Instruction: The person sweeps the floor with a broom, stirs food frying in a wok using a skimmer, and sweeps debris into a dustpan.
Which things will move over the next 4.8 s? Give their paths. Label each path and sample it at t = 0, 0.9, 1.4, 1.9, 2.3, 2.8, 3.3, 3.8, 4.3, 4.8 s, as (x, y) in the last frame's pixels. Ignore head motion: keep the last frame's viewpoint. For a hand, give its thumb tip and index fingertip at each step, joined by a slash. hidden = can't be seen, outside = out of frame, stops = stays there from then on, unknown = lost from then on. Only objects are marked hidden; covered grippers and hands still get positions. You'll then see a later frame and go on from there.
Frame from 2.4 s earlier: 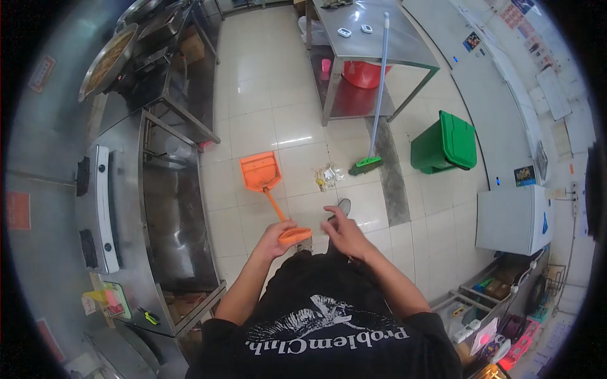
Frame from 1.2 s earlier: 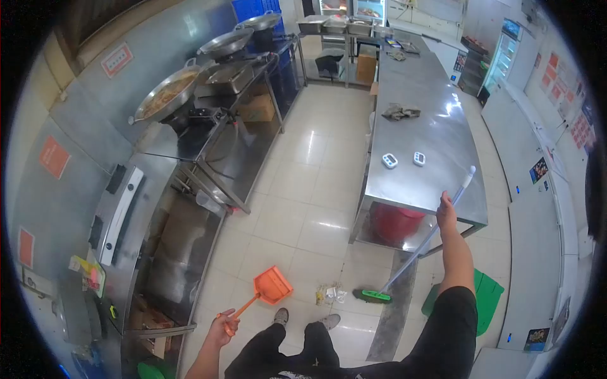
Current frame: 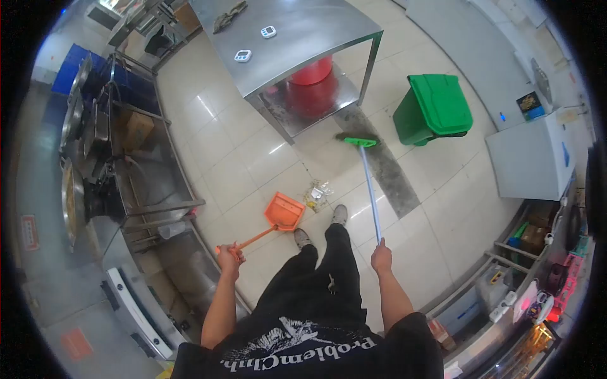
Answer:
orange long-handled dustpan: (284, 213) (297, 198) (287, 202) (280, 204) (273, 206) (274, 207) (275, 210) (274, 211) (284, 203) (282, 202)
green broom with blue handle: (371, 192) (356, 176) (363, 166) (338, 124) (339, 151) (321, 137) (331, 141) (346, 167) (360, 99) (363, 160)
right hand: (378, 248)/(383, 240) (370, 233)/(372, 220) (386, 239)/(389, 222) (359, 163)/(360, 154) (376, 208)/(375, 190) (357, 169)/(359, 166) (371, 183)/(369, 172) (393, 211)/(388, 196) (376, 131)/(377, 122) (376, 198)/(377, 185)

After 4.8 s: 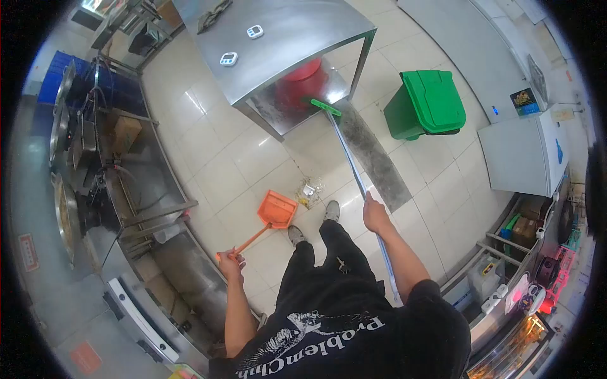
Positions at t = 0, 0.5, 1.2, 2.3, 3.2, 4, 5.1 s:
orange long-handled dustpan: (276, 210) (284, 202) (275, 215) (259, 224) (259, 229) (274, 230) (271, 228)
green broom with blue handle: (357, 173) (354, 99) (360, 199) (349, 222) (346, 222) (352, 252) (363, 205)
right hand: (369, 205)/(370, 191) (362, 126)/(365, 119) (374, 238)/(376, 222) (359, 246)/(361, 230) (366, 256)/(366, 241) (357, 281)/(363, 266) (362, 219)/(365, 210)

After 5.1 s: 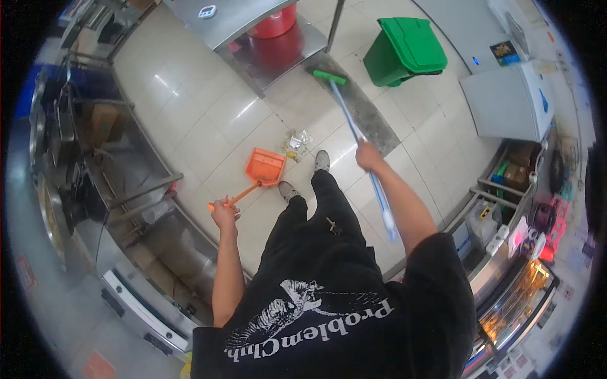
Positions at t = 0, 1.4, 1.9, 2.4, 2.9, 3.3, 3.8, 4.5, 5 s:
orange long-handled dustpan: (265, 168) (274, 165) (269, 167) (274, 164) (270, 167) (278, 166) (287, 168) (274, 179) (239, 191)
green broom with blue handle: (358, 135) (381, 138) (407, 185) (380, 125) (410, 172) (396, 187) (416, 214) (361, 220) (363, 216)
left hand: (224, 200)/(229, 197) (223, 200)/(231, 198) (224, 199)/(230, 199) (223, 200)/(229, 199) (223, 198)/(229, 197) (222, 200)/(230, 197) (222, 199)/(232, 196) (223, 201)/(227, 199) (213, 210)/(216, 211)
right hand: (359, 148)/(360, 140) (406, 170)/(403, 161) (426, 228)/(427, 216) (402, 155)/(401, 150) (429, 210)/(428, 200) (402, 218)/(403, 210) (413, 229)/(416, 222) (362, 229)/(358, 231) (361, 218)/(360, 223)

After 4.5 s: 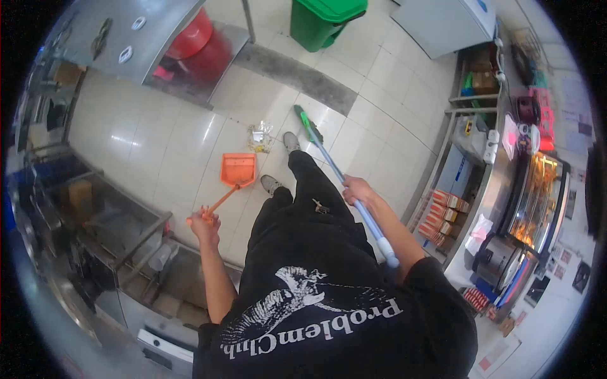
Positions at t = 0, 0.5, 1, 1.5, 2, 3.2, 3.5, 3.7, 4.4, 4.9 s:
orange long-handled dustpan: (238, 171) (209, 195) (207, 201) (207, 198) (201, 203) (209, 194) (210, 195) (208, 200) (212, 200) (208, 208)
green broom with blue handle: (339, 174) (339, 170) (304, 169) (299, 160) (299, 143) (305, 178) (277, 199) (277, 200) (278, 200) (279, 156)
left hand: (200, 211)/(203, 208) (194, 223)/(197, 223) (193, 212)/(197, 214) (191, 210)/(197, 211) (191, 210)/(196, 212) (203, 199)/(203, 196) (202, 193)/(204, 194) (198, 200)/(201, 200) (195, 210)/(198, 211) (187, 233)/(192, 235)
right hand: (343, 182)/(341, 186) (339, 173)/(340, 178) (317, 171)/(321, 175) (295, 163)/(294, 163) (298, 148)/(299, 147) (308, 183)/(306, 181) (279, 202)/(276, 201) (286, 205)/(280, 202) (284, 204)/(281, 196) (281, 160)/(282, 154)

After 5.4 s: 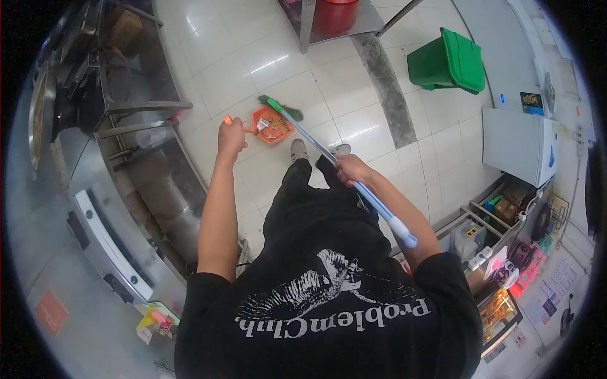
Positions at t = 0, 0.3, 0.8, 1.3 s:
orange long-handled dustpan: (271, 125) (268, 122) (270, 124) (254, 133)
green broom with blue handle: (334, 160) (360, 166) (340, 172) (343, 142)
left hand: (238, 122)/(243, 126) (228, 127)/(232, 132) (246, 120)/(246, 127) (204, 158)/(209, 162)
right hand: (338, 163)/(331, 162) (370, 182)/(364, 171) (341, 175)/(335, 169) (347, 150)/(344, 137)

